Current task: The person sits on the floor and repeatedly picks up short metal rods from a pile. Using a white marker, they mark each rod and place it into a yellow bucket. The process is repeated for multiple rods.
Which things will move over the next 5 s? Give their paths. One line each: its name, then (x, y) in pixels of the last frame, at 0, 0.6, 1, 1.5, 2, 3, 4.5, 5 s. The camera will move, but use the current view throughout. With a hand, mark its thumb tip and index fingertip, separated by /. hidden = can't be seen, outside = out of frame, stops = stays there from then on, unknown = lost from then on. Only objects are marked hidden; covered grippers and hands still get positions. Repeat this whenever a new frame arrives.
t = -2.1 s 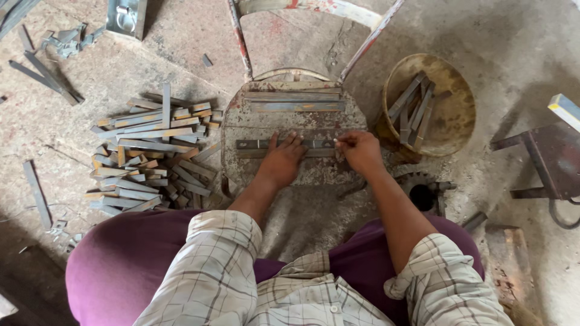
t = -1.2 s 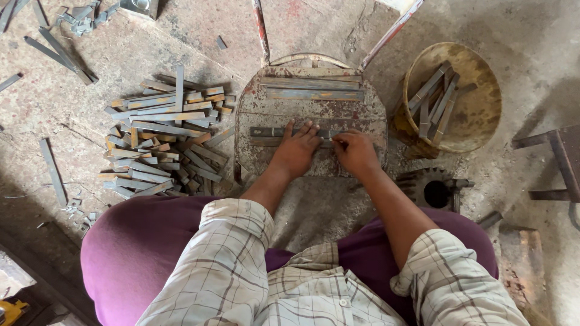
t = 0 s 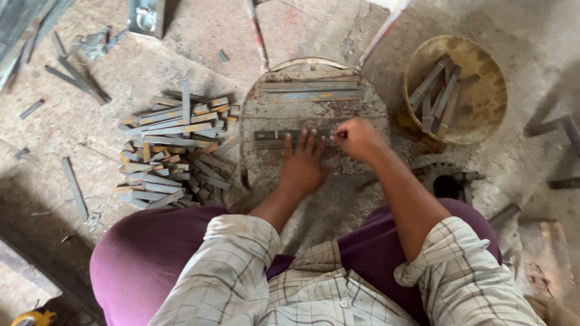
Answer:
white chalk piece: (333, 137) (334, 95) (360, 101) (360, 121) (287, 134) (292, 140) (340, 125) (440, 117)
flat gray-brown metal strip: (300, 144) (308, 139) (308, 139) (309, 140) (312, 139) (312, 139) (319, 144) (321, 149)
left hand: (333, 164)/(324, 135) (342, 170)/(326, 132) (341, 169)/(325, 133) (343, 169)/(327, 134) (335, 168)/(330, 150) (336, 173)/(326, 140) (348, 179)/(335, 137) (322, 153)/(321, 144)
right hand: (336, 140)/(335, 136) (335, 97)/(337, 96) (362, 102)/(362, 102) (361, 122)/(362, 123) (289, 135)/(290, 131) (295, 141)/(294, 137) (343, 124)/(343, 121) (443, 118)/(441, 117)

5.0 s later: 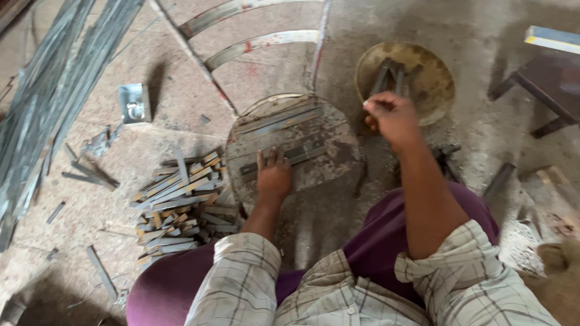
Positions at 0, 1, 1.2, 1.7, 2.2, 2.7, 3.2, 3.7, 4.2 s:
white chalk piece: (366, 103) (473, 92) (461, 93) (398, 100) (363, 97) (347, 97) (318, 126) (313, 140) (314, 136)
flat gray-brown metal strip: (276, 115) (267, 115) (265, 115) (262, 124) (271, 121) (263, 159) (270, 164) (274, 166) (279, 164)
left hand: (286, 169)/(284, 161) (304, 103)/(297, 92) (271, 140)/(264, 116) (249, 127)/(249, 135) (271, 146)/(267, 133) (267, 167)/(264, 153) (271, 171)/(271, 157) (268, 177)/(272, 161) (268, 176)/(275, 159)
right hand: (369, 103)/(367, 103) (478, 94)/(475, 94) (467, 94)/(464, 94) (403, 99)/(401, 99) (368, 97)/(366, 97) (352, 97)/(350, 96) (320, 128)/(320, 125) (311, 139)/(311, 139) (315, 134)/(314, 136)

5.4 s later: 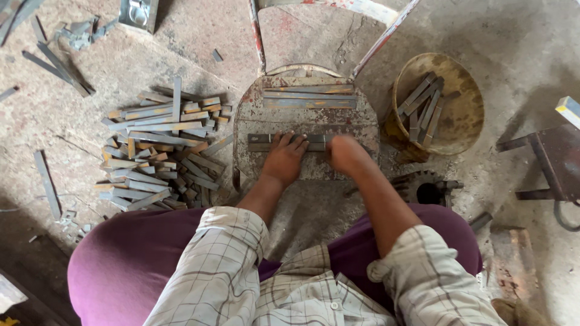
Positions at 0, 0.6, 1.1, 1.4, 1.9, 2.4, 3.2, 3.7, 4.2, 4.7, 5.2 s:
white chalk piece: hidden (313, 135) (273, 136) hidden hidden hidden (367, 126) (514, 132) (513, 138) (483, 129) (449, 115)
flat gray-brown metal strip: (293, 147) (297, 145) (299, 140) (299, 140) (299, 139) (300, 138) (305, 142) (366, 171) hidden hidden hidden
flat rusty metal strip: (310, 104) (310, 104) (310, 104) (310, 104) (310, 104) (310, 104) (310, 104) (310, 104) (310, 104) (305, 112) (310, 116)
flat rusty metal strip: (309, 96) (309, 96) (309, 96) (309, 96) (309, 96) (309, 96) (309, 96) (309, 96) (306, 101) (303, 105) (309, 109)
flat rust-edged metal strip: (309, 90) (309, 90) (309, 90) (309, 90) (309, 90) (309, 90) (309, 90) (309, 90) (305, 94) (302, 99) (308, 103)
left hand: (295, 156)/(305, 141) (309, 154)/(307, 139) (315, 161)/(314, 146) (316, 161)/(315, 147) (316, 161)/(316, 149) (316, 161)/(316, 152) (312, 150)/(311, 145) (366, 172)/(365, 167) (333, 97)/(329, 83) (301, 113)/(291, 106) (303, 117)/(305, 109)
right hand: (330, 158)/(329, 156) (316, 134)/(315, 129) (276, 136)/(275, 134) (278, 137)/(277, 137) (284, 147)/(277, 149) (277, 134)/(275, 132) (375, 129)/(374, 125) (520, 135)/(521, 133) (517, 143)/(518, 141) (489, 132)/(489, 131) (453, 120)/(455, 119)

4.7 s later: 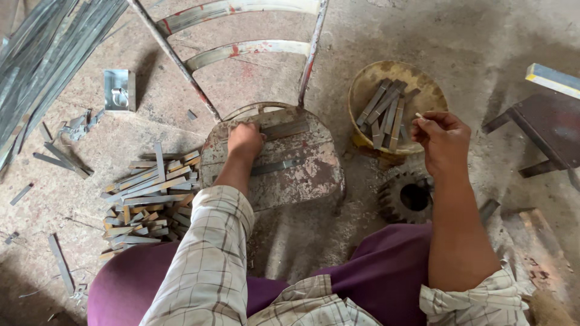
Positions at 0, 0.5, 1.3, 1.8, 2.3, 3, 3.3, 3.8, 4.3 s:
white chalk piece: (419, 115) (388, 110) (338, 116) (311, 146) (310, 145) (309, 144) (310, 144) (287, 155) hidden
flat rusty metal strip: (269, 134) (272, 137) (265, 167) stops
left hand: (265, 135)/(256, 132) (266, 139)/(267, 132) (271, 171)/(271, 159) (268, 170)/(272, 160) (266, 171)/(275, 159) stops
right hand: (423, 117)/(424, 116) (393, 113)/(395, 111) (340, 118)/(339, 115) (315, 147)/(314, 147) (311, 145)/(311, 144) (312, 145)/(311, 144) (310, 143)/(310, 142) (291, 156)/(288, 153) (313, 198)/(309, 197)

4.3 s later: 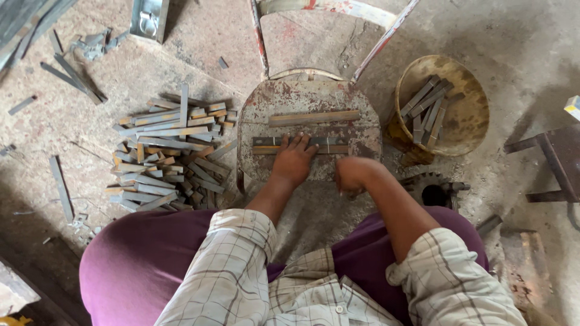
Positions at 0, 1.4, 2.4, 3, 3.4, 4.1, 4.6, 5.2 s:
white chalk piece: hidden hidden (432, 115) (519, 139) (509, 138) (456, 111) (378, 120) (338, 140)
flat rusty metal strip: (300, 149) (301, 144) (308, 148) (446, 109) hidden hidden hidden hidden
flat rusty metal strip: (314, 120) (314, 120) (314, 120) (314, 120) (314, 134) (303, 155) (303, 150) (302, 151)
left hand: (306, 156)/(315, 145) (325, 164)/(319, 146) (316, 150)/(316, 147) (441, 107)/(425, 100) (313, 133)/(308, 117) (305, 162)/(305, 149) (308, 156)/(307, 142) (315, 156)/(317, 144)
right hand: (348, 192)/(342, 190) (280, 141)/(278, 141) (435, 118)/(434, 113) (520, 144)/(519, 142) (511, 142)/(512, 139) (458, 116)/(461, 111) (380, 124)/(380, 119) (340, 144)/(340, 138)

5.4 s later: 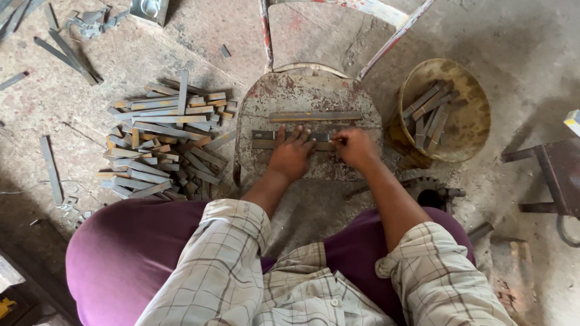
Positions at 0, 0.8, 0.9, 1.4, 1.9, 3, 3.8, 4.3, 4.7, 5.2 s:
white chalk piece: (332, 140) hidden hidden hidden (284, 134) (285, 134) hidden hidden (284, 147) (352, 116)
flat rusty metal strip: (297, 145) (299, 145) (299, 145) (301, 146) (305, 141) (304, 142) (305, 140) (305, 141) (309, 140) (315, 144)
left hand: (312, 151)/(312, 140) (313, 150)/(314, 140) (313, 151)/(314, 140) (312, 157)/(311, 139) (324, 167)/(322, 143) (326, 162)/(319, 141) (329, 167)/(321, 149) (328, 167)/(320, 152) (331, 165)/(324, 150) (324, 154)/(322, 151)
right hand: (335, 144)/(336, 139) (334, 147)/(332, 144) (336, 155)/(335, 154) (346, 140)/(340, 137) (287, 135)/(285, 133) (290, 135)/(288, 132) (285, 136)/(282, 133) (285, 137)/(284, 135) (291, 147)/(287, 145) (356, 119)/(356, 116)

